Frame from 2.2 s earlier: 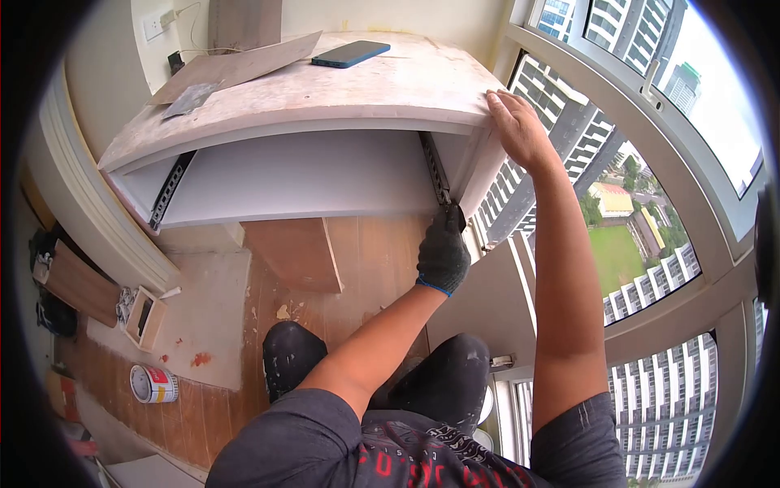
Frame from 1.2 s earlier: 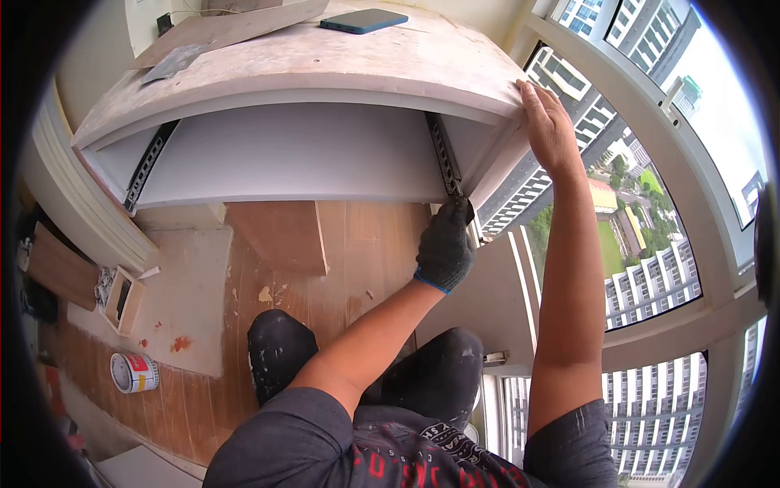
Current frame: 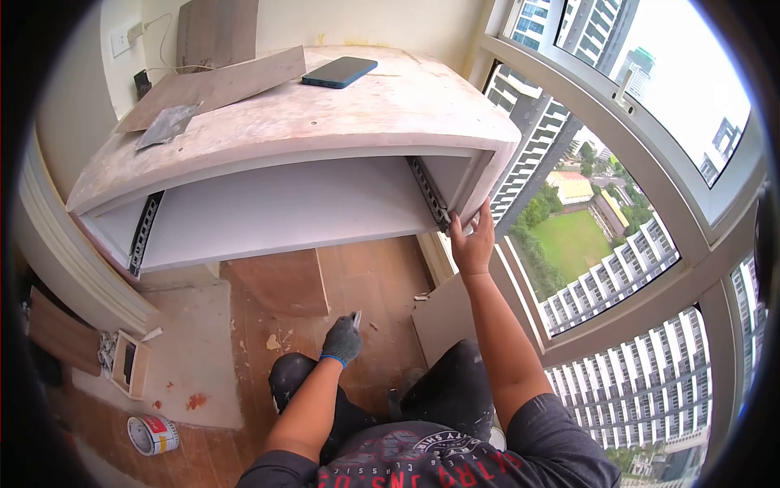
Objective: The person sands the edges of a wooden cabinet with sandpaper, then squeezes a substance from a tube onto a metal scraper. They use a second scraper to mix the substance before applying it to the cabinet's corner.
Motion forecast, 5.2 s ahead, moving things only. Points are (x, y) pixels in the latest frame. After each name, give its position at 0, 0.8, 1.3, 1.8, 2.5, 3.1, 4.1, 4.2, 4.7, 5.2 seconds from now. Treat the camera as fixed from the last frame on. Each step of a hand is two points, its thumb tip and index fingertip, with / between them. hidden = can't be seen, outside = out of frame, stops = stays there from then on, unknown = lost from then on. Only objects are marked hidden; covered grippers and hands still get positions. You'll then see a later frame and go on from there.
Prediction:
folded sandpaper: (357, 320) (355, 326) (366, 321) (453, 269) (474, 206) hidden hidden hidden hidden hidden
left hand: (355, 329)/(354, 318) (357, 332)/(357, 324) (370, 323)/(362, 304) (452, 272)/(452, 269) (377, 53)/(366, 61) (385, 55)/(373, 65) (389, 59)/(377, 67) stops
right hand: (454, 217)/(489, 196) (513, 167)/(490, 162) (497, 179)/(480, 172) (483, 277)/(475, 253) (487, 205)/(500, 190) (492, 210)/(487, 197) (491, 216)/(490, 200) (498, 204)/(487, 193) (500, 192)/(486, 183) (500, 197)/(487, 185)

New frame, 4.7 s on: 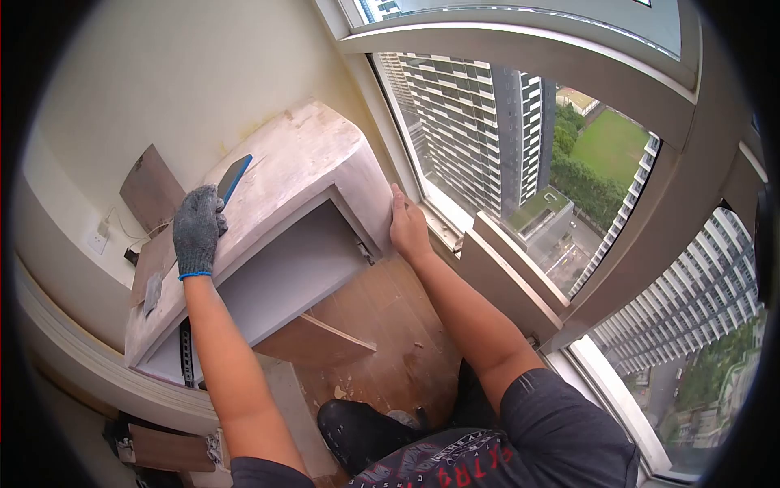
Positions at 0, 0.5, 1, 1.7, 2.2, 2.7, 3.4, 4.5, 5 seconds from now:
folded sandpaper: hidden hidden (378, 322) (160, 241) (164, 266) (164, 266) (164, 266) hidden hidden
metal scraper blade: hidden hidden hidden hidden hidden (260, 419) (286, 429) outside outside
metal scraper blade: (152, 293) (152, 293) (152, 293) (143, 294) (136, 294) (251, 396) (294, 417) (289, 403) (302, 412)
left hand: (210, 189)/(216, 195) (211, 188)/(217, 192) (290, 307)/(273, 294) (138, 261)/(135, 264) (127, 295)/(126, 295) (238, 408)/(231, 400) (289, 436)/(289, 427) outside outside
right hand: (399, 196)/(395, 189) (400, 202)/(395, 192) (380, 320)/(379, 317) (361, 361)/(376, 371) (346, 378)/(362, 382) (279, 408)/(285, 396) (302, 408)/(307, 407) (279, 395)/(276, 391) (274, 405)/(287, 412)

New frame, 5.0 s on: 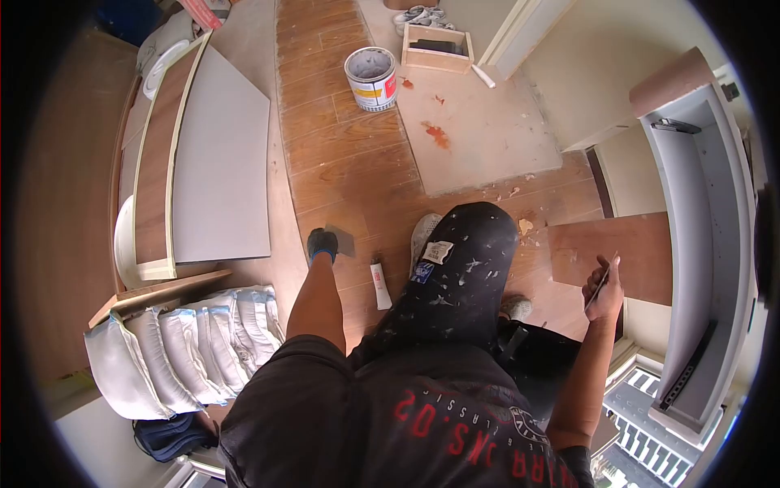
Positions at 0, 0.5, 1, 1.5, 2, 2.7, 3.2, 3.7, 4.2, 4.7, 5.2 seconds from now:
metal scraper blade: (597, 288) (577, 302) (543, 203) (571, 212) (558, 186) (537, 190) (522, 190) (512, 194) (502, 197) (517, 213) (519, 236)
white squeeze tube: (380, 287) (382, 292) (495, 136) (529, 123) (513, 102) (490, 116) (485, 125) (478, 121) (470, 133) (417, 118) (419, 115)
black tube cap: (374, 260) (374, 268) (497, 151) (561, 166) (544, 145) (518, 155) (512, 158) (494, 160) (490, 167) (513, 187) (515, 210)
left hand: (326, 235)/(325, 230) (388, 280)/(375, 277) (484, 173)/(478, 145) (499, 164)/(500, 125) (506, 116)/(502, 111) (485, 126)/(485, 129) (485, 141)/(483, 140) (474, 139)/(477, 144) (471, 146)/(474, 151) (425, 127)/(419, 127) (424, 124)/(415, 126)
right hand: (618, 258)/(597, 258) (585, 263)/(578, 261) (513, 141)/(524, 157) (566, 146)/(553, 165) (551, 135)/(540, 143) (515, 154)/(515, 151) (505, 158)/(507, 152) (493, 156)/(500, 145) (489, 168)/(491, 165) (508, 186)/(511, 183) (511, 208)/(513, 207)

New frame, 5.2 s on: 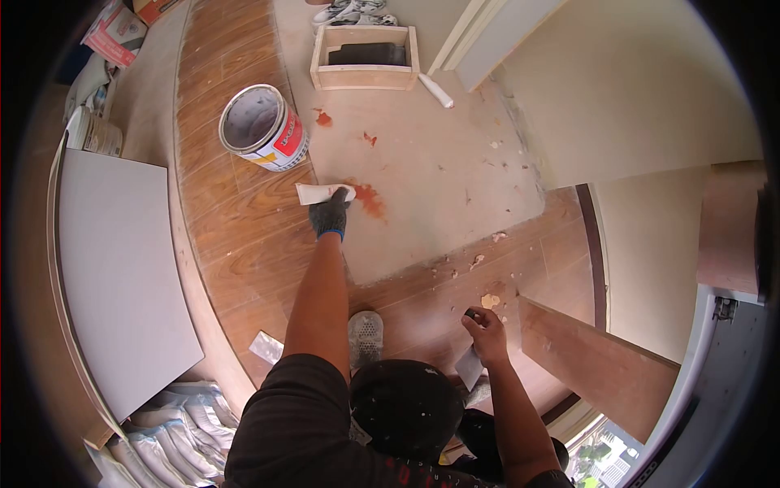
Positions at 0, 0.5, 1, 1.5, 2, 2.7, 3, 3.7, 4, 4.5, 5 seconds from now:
metal scraper blade: (469, 367) (467, 369) (478, 385) outside outside outside outside outside outside outside outside
white squeeze tube: (325, 193) (328, 189) (320, 191) (456, 343) (494, 446) (419, 435) (426, 430) (419, 420) (400, 404) (395, 398) (382, 339)
black tube cap: (472, 315) (470, 316) (484, 330) outside hidden hidden hidden outside outside outside outside
left hand: (344, 188)/(335, 188) (343, 185)/(332, 184) (339, 196)/(326, 193) outside unknown
right hand: (464, 319)/(469, 310) (462, 320)/(468, 312) (475, 339)/(483, 326) outside outside outside outside outside outside outside outside

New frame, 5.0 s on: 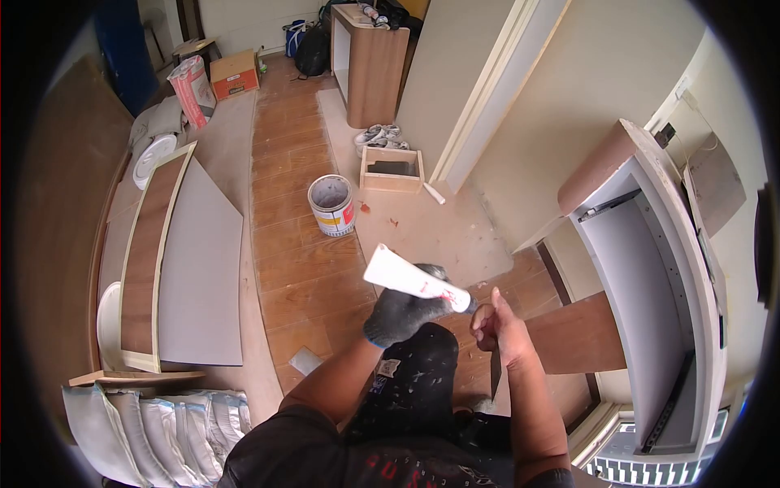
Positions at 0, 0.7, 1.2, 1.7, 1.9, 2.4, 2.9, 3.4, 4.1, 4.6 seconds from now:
metal scraper blade: (305, 361) (305, 361) (305, 361) (305, 361) (305, 361) (305, 361) (305, 361) (316, 364) (361, 367) (359, 374)
metal scraper blade: (495, 370) (481, 322) (505, 383) (511, 399) (504, 406) (454, 292) (369, 306) (389, 291) stops
white squeeze tube: (417, 281) (360, 298) (349, 325) stops
black tube cap: (472, 306) (381, 308) (358, 328) (338, 346) stops
open can of gray filler: (331, 205) (331, 205) (332, 202) (340, 238) (345, 272) (348, 278) stops
left hand: (444, 303)/(437, 276) (374, 292)/(371, 297) (332, 198)/(334, 214) (334, 246)/(331, 257) (338, 281)/(332, 288) (427, 314)/(424, 298) (345, 304)/(353, 303) (326, 370)/(296, 350) (360, 375)/(346, 354) (355, 371)/(344, 369)
right hand: (494, 292)/(478, 318) (478, 281)/(472, 300) (510, 346)/(499, 363) (533, 356)/(514, 375) (546, 353)/(523, 370) (524, 259)/(478, 255) (373, 292)/(369, 296) (392, 285)/(395, 287) stops

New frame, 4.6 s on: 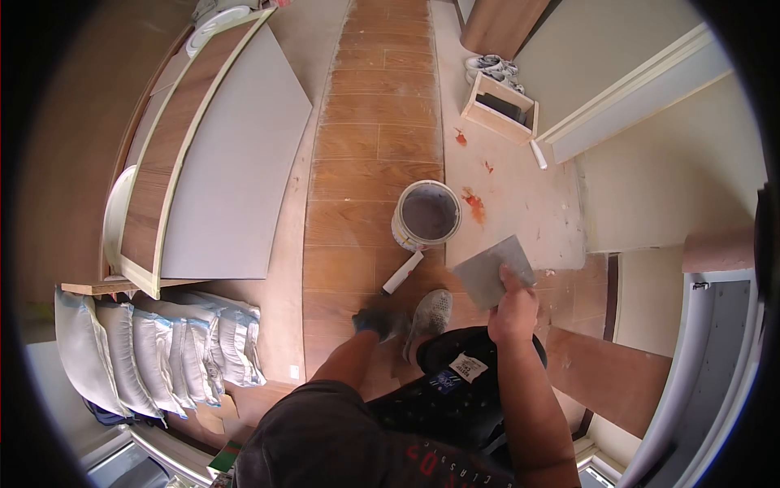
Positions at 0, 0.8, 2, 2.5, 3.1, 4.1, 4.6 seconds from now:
metal scraper blade: (395, 325) (640, 326) (619, 363) (617, 371) (614, 381) (747, 281) (744, 272)
metal scraper blade: (494, 272) (670, 360) (639, 361) (632, 369) (624, 376) (600, 381) (599, 385)
left hand: (394, 324)/(382, 317) (640, 354)/(641, 334) (620, 379)/(629, 365) (614, 394)/(621, 385) (615, 397)/(618, 386) (753, 295)/(752, 273) (755, 285)/(748, 263)
right hand: (506, 267)/(503, 263) (641, 384)/(659, 362) (648, 369)/(643, 349) (647, 381)/(630, 358) (639, 386)/(622, 362) (606, 381)/(599, 367) (605, 386)/(598, 372)

